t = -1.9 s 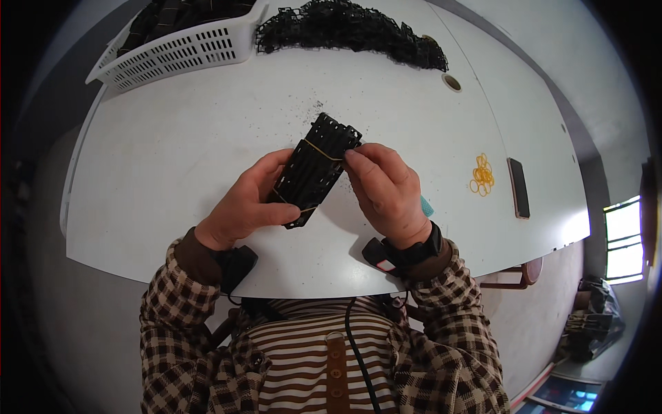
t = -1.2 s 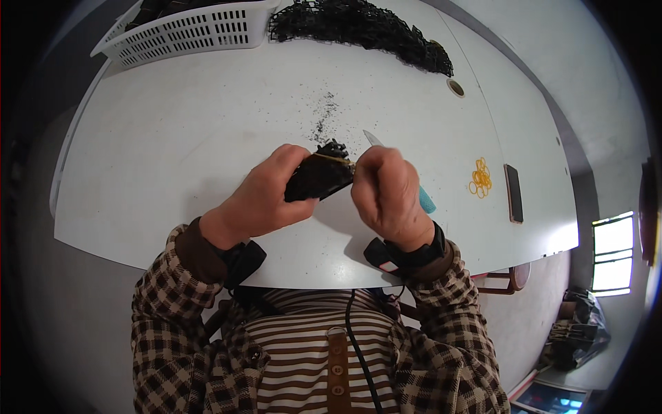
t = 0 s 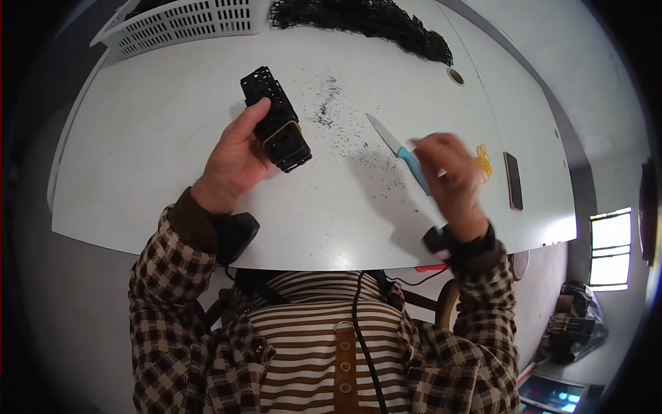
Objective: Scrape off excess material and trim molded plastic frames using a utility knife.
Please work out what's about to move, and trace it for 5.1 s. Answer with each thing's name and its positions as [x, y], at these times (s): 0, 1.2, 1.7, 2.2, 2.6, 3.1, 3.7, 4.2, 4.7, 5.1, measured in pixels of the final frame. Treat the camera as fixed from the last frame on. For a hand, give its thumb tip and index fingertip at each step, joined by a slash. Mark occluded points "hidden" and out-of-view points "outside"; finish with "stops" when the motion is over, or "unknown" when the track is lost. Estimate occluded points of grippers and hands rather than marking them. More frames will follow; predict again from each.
stack of black plastic frames: [275, 119] [286, 98] [290, 99] [292, 105] [273, 108] [257, 114] [265, 103] [265, 110] [267, 113] [256, 118]
yellow rubber band: [280, 129] [334, 153] [448, 150] [496, 153] hidden hidden hidden hidden hidden hidden
left hand: [259, 103]/[278, 107] [263, 80]/[292, 82] [261, 83]/[305, 84] [271, 86]/[293, 81] [256, 97]/[276, 91] [251, 105]/[261, 103] [249, 108]/[266, 90] [257, 114]/[284, 90] [265, 122]/[293, 97] [266, 153]/[274, 100]
right hand: [424, 151]/[418, 139] [363, 197]/[358, 188] [439, 162]/[440, 157] [498, 155]/[496, 157] [495, 140]/[502, 124] [278, 175]/[297, 108] [292, 160]/[307, 104] [298, 171]/[304, 112] [302, 173]/[311, 117] [298, 177]/[302, 116]

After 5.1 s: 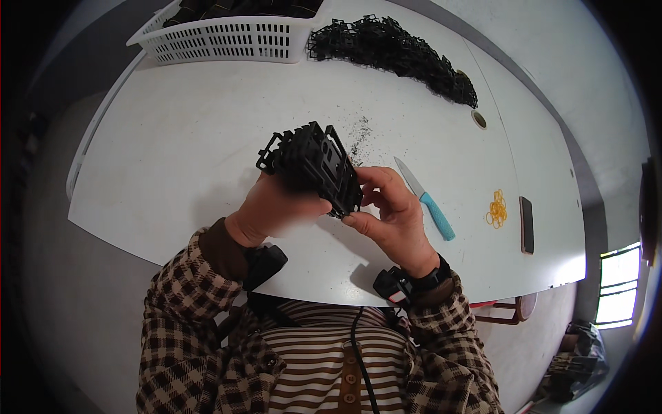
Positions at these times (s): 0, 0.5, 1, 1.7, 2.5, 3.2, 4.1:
stack of black plastic frames: [313, 168] [313, 166] [312, 164] [327, 160] [322, 164] [323, 167] [329, 164]
single black plastic frame: hidden hidden [390, 151] [419, 153] hidden hidden hidden
left hand: [324, 203]/[329, 153] [326, 203]/[330, 153] [316, 194]/[330, 135] [324, 184]/[341, 138] [331, 194]/[340, 150] [331, 197]/[340, 153] [339, 194]/[340, 153]
right hand: [344, 223]/[353, 171] [349, 224]/[354, 171] [381, 217]/[373, 164] [441, 199]/[391, 165] [355, 219]/[364, 173] [353, 225]/[362, 180] [361, 220]/[367, 175]

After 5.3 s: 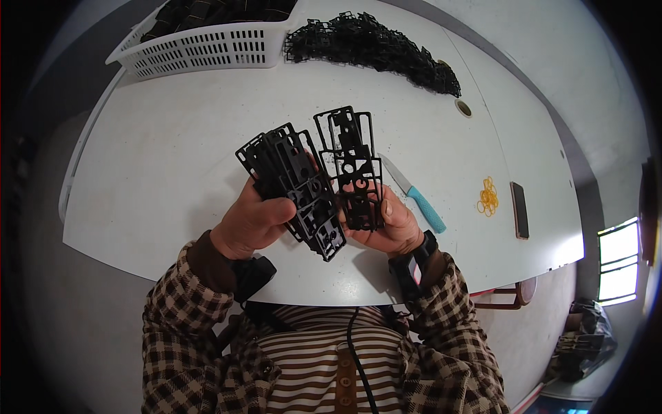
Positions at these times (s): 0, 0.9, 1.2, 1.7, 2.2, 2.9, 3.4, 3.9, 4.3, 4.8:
stack of black plastic frames: [293, 186] [288, 184] [286, 183] [288, 175] [288, 178] [302, 179] [303, 175] [280, 154] [268, 151] [254, 158]
left hand: [289, 206]/[310, 152] [289, 201]/[306, 154] [295, 202]/[306, 161] [303, 191]/[302, 162] [306, 199]/[307, 164] [309, 198]/[321, 157] [313, 187]/[322, 153] [295, 154]/[297, 137] [291, 153]/[281, 144] [277, 158]/[269, 153]
right hand: [390, 204]/[342, 184] [374, 206]/[343, 181] [371, 211]/[340, 184] [331, 225]/[330, 186] [357, 214]/[332, 190] [416, 214]/[368, 201] [413, 198]/[365, 194] [377, 197]/[335, 195] [359, 196]/[320, 195] [358, 195]/[316, 200]

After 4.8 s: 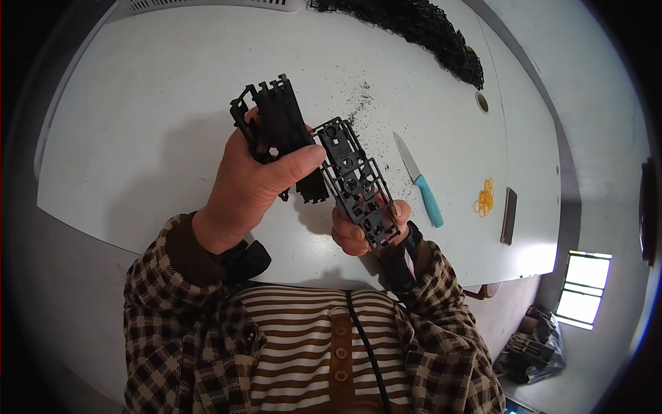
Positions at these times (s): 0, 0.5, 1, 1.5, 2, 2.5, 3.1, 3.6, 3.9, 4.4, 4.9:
stack of black plastic frames: [281, 139] [292, 136] [316, 155] [345, 150] [347, 156] [342, 156] [333, 147] [349, 155] [346, 156] [329, 154] [348, 154]
left hand: [320, 150]/[305, 136] [326, 148]/[314, 126] [296, 166]/[346, 122] [365, 177]/[362, 136] [363, 177]/[365, 144] [359, 164]/[364, 137] [355, 154]/[356, 124] [363, 170]/[365, 141] [356, 168]/[363, 135] [352, 164]/[351, 140] [358, 166]/[355, 144]
right hand: [401, 208]/[352, 203] [405, 207]/[355, 201] [449, 223]/[399, 191] [362, 216]/[374, 170] [359, 217]/[362, 167] [390, 203]/[377, 156] [393, 204]/[382, 154] [357, 214]/[367, 162] [382, 204]/[360, 156] [373, 206]/[364, 155] [361, 211]/[366, 157]

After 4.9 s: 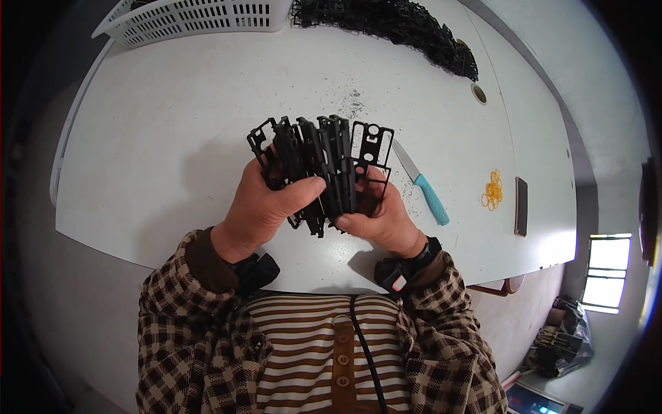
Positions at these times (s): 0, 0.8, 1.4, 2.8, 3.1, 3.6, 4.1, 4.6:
stack of black plastic frames: [316, 171] [304, 179] [308, 186] [323, 171] [249, 157] [138, 174] [139, 152] [137, 155]
left hand: [319, 182]/[318, 161] [310, 184]/[329, 156] [323, 187]/[341, 163] [319, 193]/[328, 167] [214, 184]/[233, 169] [93, 213]/[109, 200] [98, 216]/[109, 205] [105, 230]/[111, 218]
right hand: [336, 223]/[341, 170] [384, 216]/[343, 169] [409, 216]/[355, 183] [367, 184]/[342, 155] [254, 215]/[263, 175] [123, 255]/[130, 217] [138, 201]/[124, 177] [124, 183]/[118, 170]

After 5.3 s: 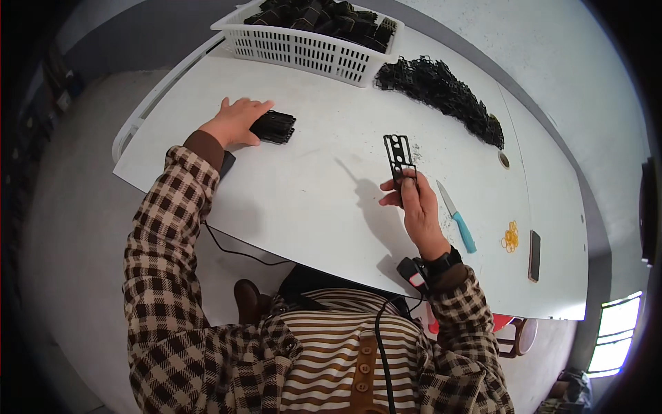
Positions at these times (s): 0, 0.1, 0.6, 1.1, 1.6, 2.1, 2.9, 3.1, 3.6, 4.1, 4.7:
stack of black plastic frames: [269, 126] [270, 126] [253, 116] stops
single black plastic frame: [401, 168] [412, 183] [448, 192] [469, 180] [460, 174] [453, 171] [427, 181] [414, 189] [391, 221] [436, 198] [473, 217]
knife with turquoise handle: [456, 215] [456, 215] [456, 215] [456, 215] [456, 215] [456, 215] [448, 217] [445, 215] [413, 256] [476, 219] [462, 196]
left hand: [254, 137]/[269, 100] [255, 146]/[266, 109] [417, 169]/[415, 160] [453, 164]/[452, 164] [443, 158]/[443, 157] [454, 181]/[453, 179] [422, 183]/[420, 185] [407, 195]/[404, 199] [388, 227]/[383, 231] [433, 215]/[427, 215] [476, 220]/[487, 195]
right hand: [408, 181]/[396, 176] [418, 192]/[405, 187] [464, 196]/[445, 199] [489, 195]/[479, 195] [481, 193]/[474, 190] [470, 197]/[464, 195] [467, 229]/[471, 220] [466, 231]/[464, 222] [444, 273]/[436, 255] [474, 252]/[474, 240] [487, 236]/[489, 233]

